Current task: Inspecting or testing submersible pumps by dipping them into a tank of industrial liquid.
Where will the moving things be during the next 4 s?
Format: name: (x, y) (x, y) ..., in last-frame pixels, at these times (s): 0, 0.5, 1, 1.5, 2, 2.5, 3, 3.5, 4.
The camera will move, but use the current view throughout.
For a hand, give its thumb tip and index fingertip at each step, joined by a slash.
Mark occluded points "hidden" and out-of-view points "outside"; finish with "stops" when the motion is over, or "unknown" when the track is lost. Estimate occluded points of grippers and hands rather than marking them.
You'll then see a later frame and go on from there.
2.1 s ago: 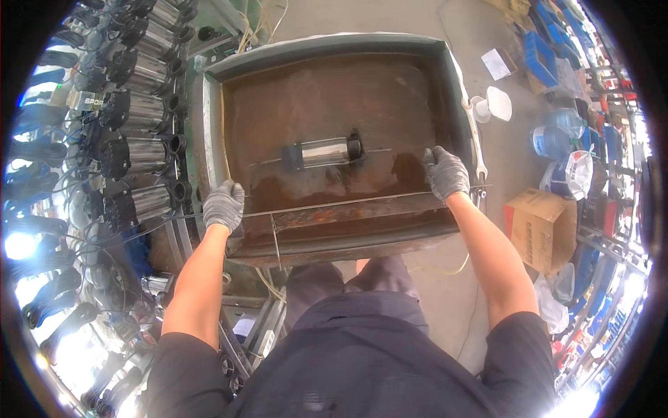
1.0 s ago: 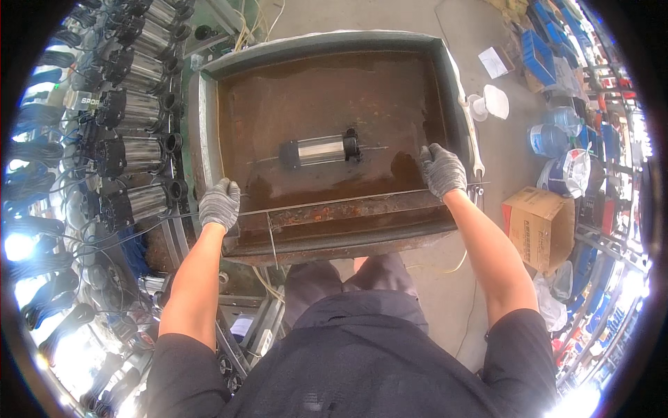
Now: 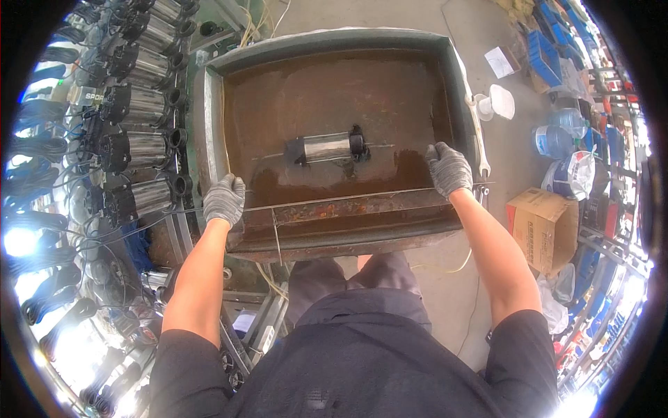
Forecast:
left hand: (238, 178)/(230, 179) (238, 179)/(230, 180) (237, 179)/(230, 180) (237, 179)/(230, 180) (239, 178)/(231, 179) (240, 179)/(233, 181) (240, 179)/(233, 181) (249, 182)/(241, 181) (352, 137)/(330, 144)

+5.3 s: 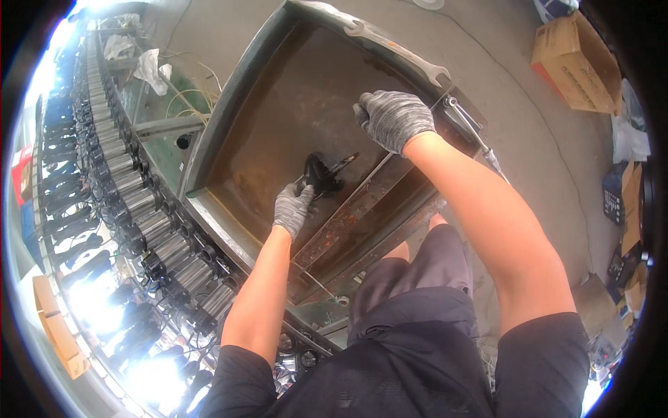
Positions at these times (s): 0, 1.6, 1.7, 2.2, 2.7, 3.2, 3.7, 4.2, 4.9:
steel submersible pump with black end caps: (304, 187) (290, 308) (304, 303) (326, 281) (333, 262) (335, 256) (339, 250) stops
left hand: (311, 184)/(309, 189) (293, 311)/(295, 295) (322, 296)/(319, 289) (364, 262)/(356, 261) (290, 293)/(290, 293) (291, 275)/(304, 282) (309, 280)/(301, 271) (301, 268)/(304, 266) (301, 264)/(308, 264)
right hand: (362, 110)/(371, 111) (360, 106)/(371, 100) (359, 106)/(371, 100) (360, 101)/(373, 94) (324, 241)/(326, 225) (338, 248)/(339, 236) (343, 226)/(344, 222) (350, 239)/(344, 223) (342, 240)/(348, 230)

